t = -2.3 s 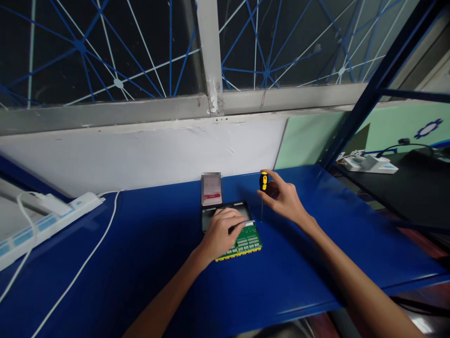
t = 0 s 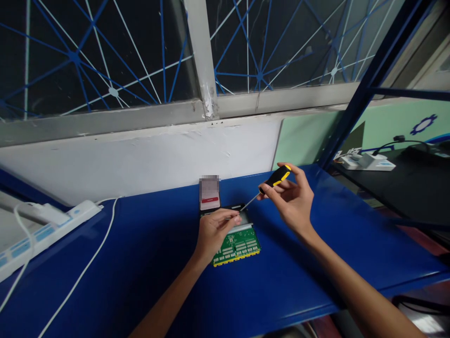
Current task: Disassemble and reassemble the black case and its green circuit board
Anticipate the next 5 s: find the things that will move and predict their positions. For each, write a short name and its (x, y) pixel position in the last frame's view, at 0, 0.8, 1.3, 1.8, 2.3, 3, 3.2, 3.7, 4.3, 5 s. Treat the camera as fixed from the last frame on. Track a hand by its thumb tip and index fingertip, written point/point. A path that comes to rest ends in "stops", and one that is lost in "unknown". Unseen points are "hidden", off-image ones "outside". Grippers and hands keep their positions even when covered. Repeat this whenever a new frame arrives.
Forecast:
yellow and black screwdriver: (269, 185) (268, 187) (241, 200) (217, 210) (215, 214) (206, 213) (208, 215) stops
left hand: (239, 219)/(240, 215) (239, 220)/(237, 220) (222, 223)/(227, 219) (217, 232)/(218, 230) (219, 235)/(218, 233) (217, 234)/(218, 234) (216, 234)/(213, 239) (219, 235)/(217, 235) (218, 235)/(218, 235) (219, 236)/(217, 239)
right hand: (265, 188)/(279, 166) (263, 191)/(278, 169) (236, 208)/(244, 182) (216, 224)/(217, 195) (213, 230)/(213, 202) (210, 224)/(193, 203) (199, 225)/(193, 204) (210, 221)/(199, 212) (207, 222)/(198, 214) (204, 225)/(199, 217)

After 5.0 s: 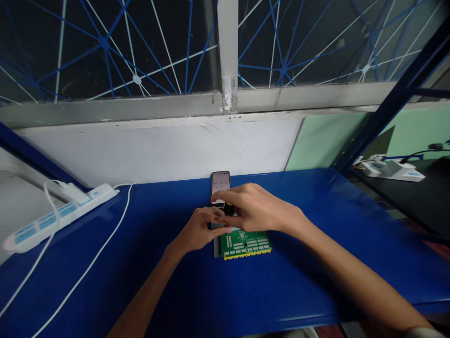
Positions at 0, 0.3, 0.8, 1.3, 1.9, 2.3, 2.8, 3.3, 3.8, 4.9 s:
yellow and black screwdriver: (229, 208) (225, 208) (229, 208) (228, 206) (229, 208) (231, 208) (288, 199) (283, 206) (296, 233) (296, 233)
green circuit board on metal base plate: (244, 242) (244, 242) (244, 242) (244, 242) (244, 242) (244, 242) (243, 242) (244, 241) (244, 240) (236, 217)
left hand: (232, 229)/(230, 232) (230, 226)/(227, 233) (232, 229)/(228, 233) (231, 229)/(233, 231) (232, 229)/(234, 233) (232, 228)/(235, 229) (226, 229)/(229, 229) (226, 227)/(226, 234) (228, 225)/(231, 227) (215, 210)/(218, 204)
right hand: (221, 216)/(215, 207) (230, 218)/(207, 203) (224, 217)/(218, 205) (226, 214)/(216, 207) (231, 215)/(212, 206) (219, 217)/(215, 206) (280, 185)/(280, 179) (273, 200)/(273, 192) (265, 218)/(266, 214) (253, 210)/(255, 205)

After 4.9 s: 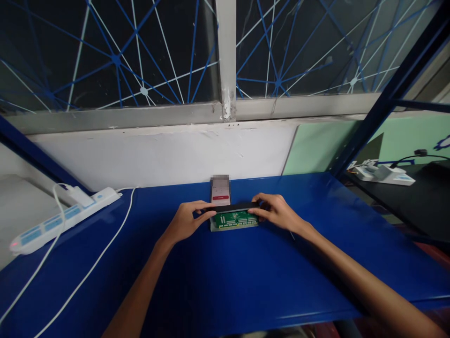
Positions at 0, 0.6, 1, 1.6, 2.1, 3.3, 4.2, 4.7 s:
left hand: (215, 212)/(218, 207) (215, 210)/(217, 205) (215, 210)/(219, 205) (216, 219)/(218, 213) (217, 241)/(226, 226) (213, 244)/(217, 220) (214, 241)/(217, 220) (214, 240)/(217, 219)
right hand: (250, 212)/(253, 207) (255, 211)/(251, 203) (256, 211)/(252, 203) (255, 216)/(253, 210) (261, 236)/(257, 223) (260, 240)/(254, 214) (259, 236)/(254, 213) (259, 235)/(254, 213)

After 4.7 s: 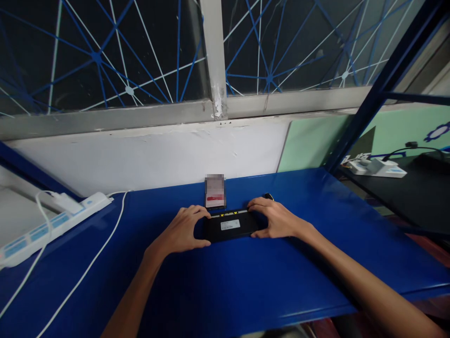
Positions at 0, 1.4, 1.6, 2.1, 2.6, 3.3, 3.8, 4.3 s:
yellow and black screwdriver: (269, 198) (275, 205) (273, 190) (270, 189) (262, 193) (261, 195) (262, 196) (273, 187)
left hand: (208, 242)/(211, 221) (217, 243)/(225, 214) (225, 244)/(228, 214) (229, 242)/(234, 218) (239, 230)/(237, 223) (235, 227)/(237, 229) (237, 230)/(238, 220) (236, 245)/(239, 216)
right hand: (254, 235)/(249, 213) (268, 195)/(269, 194) (275, 182)/(275, 178) (272, 184)/(274, 177) (269, 188)/(270, 181) (267, 193)/(270, 183) (266, 198)/(271, 185) (276, 187)/(281, 172)

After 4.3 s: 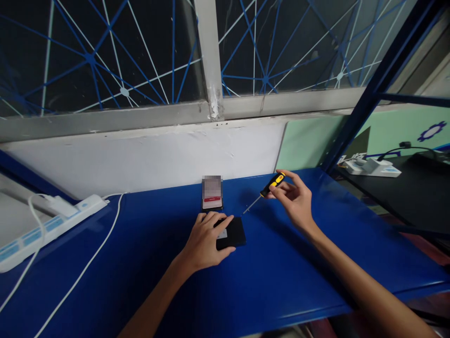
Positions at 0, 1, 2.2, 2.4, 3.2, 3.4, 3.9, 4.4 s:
yellow and black screwdriver: (268, 189) (267, 188) (267, 203) (267, 206) stops
left hand: (233, 247)/(235, 217) (233, 236)/(230, 208) (233, 242)/(233, 216) (232, 246)/(234, 218) (242, 244)/(240, 222) (243, 244)/(241, 222) (243, 244)/(240, 216) (243, 244)/(239, 216)
right hand: (272, 189)/(277, 173) (272, 189)/(280, 175) (266, 196)/(279, 207) (267, 208)/(268, 206) (269, 212)/(272, 206) (269, 206)/(272, 213) stops

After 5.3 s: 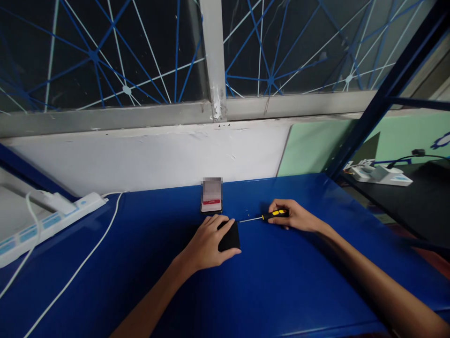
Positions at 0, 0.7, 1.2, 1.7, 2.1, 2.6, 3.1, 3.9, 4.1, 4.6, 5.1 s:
yellow and black screwdriver: (269, 216) (269, 215) (269, 214) (268, 214) (268, 216) (269, 213) (275, 206) (272, 207) (268, 211) (264, 216) (265, 216)
left hand: (240, 252)/(239, 222) (240, 251)/(239, 221) (240, 252)/(237, 221) (240, 251)/(239, 221) (240, 251)/(238, 222) (241, 251)/(237, 222) (243, 250)/(239, 222) (219, 208)/(215, 190) (223, 214)/(225, 208) (231, 221)/(230, 221) (231, 222)/(232, 223)
right hand: (270, 220)/(271, 216) (269, 217)/(270, 219) (269, 216)/(271, 219) (269, 217)/(271, 218) (268, 220)/(271, 217) (268, 211)/(273, 219) (272, 204)/(278, 212) (271, 205)/(276, 213) (267, 208)/(271, 216) (264, 213)/(267, 221) (264, 216)/(266, 221)

